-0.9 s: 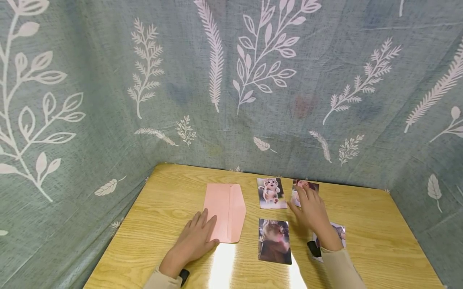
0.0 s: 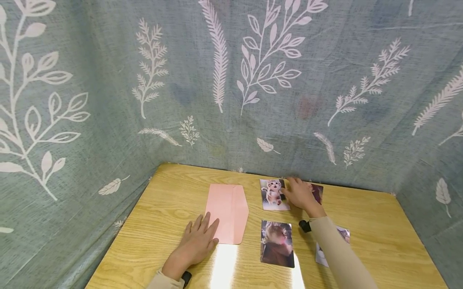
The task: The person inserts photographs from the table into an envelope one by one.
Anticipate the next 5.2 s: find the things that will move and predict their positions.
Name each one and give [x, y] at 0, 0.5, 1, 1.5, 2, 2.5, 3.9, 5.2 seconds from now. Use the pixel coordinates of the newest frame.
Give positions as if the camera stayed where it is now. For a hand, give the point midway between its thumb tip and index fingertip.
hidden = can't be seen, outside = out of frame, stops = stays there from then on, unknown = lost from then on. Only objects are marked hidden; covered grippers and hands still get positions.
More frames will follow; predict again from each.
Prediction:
white kitten photo: [274, 194] [274, 194] [275, 194] [275, 193] [276, 191] [266, 195] [248, 203] [238, 211]
right hand: [280, 183] [276, 185] [278, 185] [284, 180] [286, 177] [277, 180] [256, 189] [244, 195]

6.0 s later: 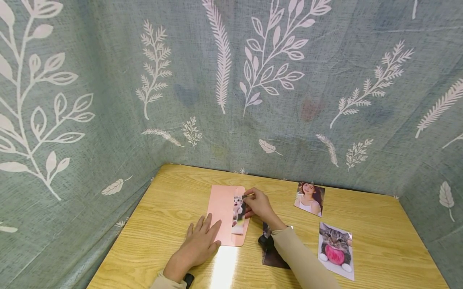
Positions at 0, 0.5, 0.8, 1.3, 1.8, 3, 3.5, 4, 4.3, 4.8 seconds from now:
right hand: [238, 198] [234, 199] [235, 199] [241, 204] [240, 207] [232, 205] [233, 207] [243, 203] [256, 197] [283, 188]

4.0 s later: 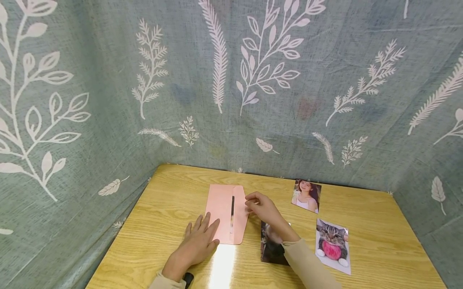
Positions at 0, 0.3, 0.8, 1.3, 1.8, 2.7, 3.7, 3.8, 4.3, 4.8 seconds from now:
woman portrait photo: [307, 196] [307, 196] [307, 196] [307, 196] [307, 196] [307, 195] [306, 192] [306, 191] [298, 192] [287, 194]
right hand: [241, 201] [253, 195] [280, 186] [306, 182] [314, 185] [314, 190] [319, 184] [319, 184] [313, 182] [300, 183]

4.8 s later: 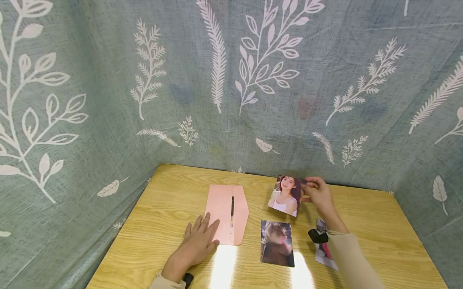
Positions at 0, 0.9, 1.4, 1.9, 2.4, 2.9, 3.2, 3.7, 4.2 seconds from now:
woman portrait photo: [286, 195] [260, 200] [251, 205] [246, 209] [243, 211] [241, 212] [239, 213] stops
right hand: [300, 183] [271, 187] [261, 190] [254, 193] [250, 196] [246, 197] [243, 197] [240, 197] [235, 198]

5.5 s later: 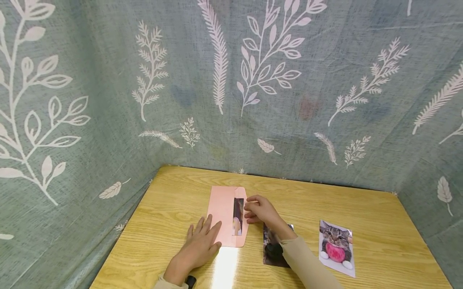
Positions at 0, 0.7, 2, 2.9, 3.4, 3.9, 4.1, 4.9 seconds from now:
brown monkey photo: [273, 247] [273, 247] [273, 247] [273, 247] [273, 247] [273, 247] [273, 247] [287, 253]
right hand: [241, 203] [241, 204] [234, 204] [248, 207] [273, 214] [287, 224] [288, 228] [287, 235]

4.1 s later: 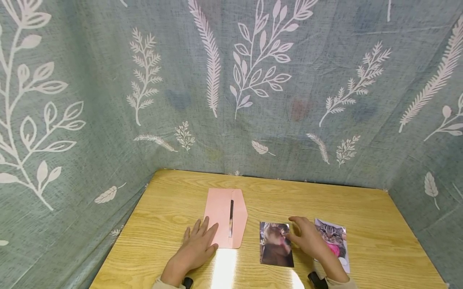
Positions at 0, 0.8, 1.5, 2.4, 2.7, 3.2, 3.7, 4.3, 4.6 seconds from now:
brown monkey photo: [276, 244] [277, 243] [277, 240] [276, 235] [273, 230] [263, 215] [254, 209] [247, 210] [246, 211]
right hand: [283, 227] [282, 234] [286, 227] [286, 221] [283, 217] [273, 204] [263, 197] [256, 199] [253, 200]

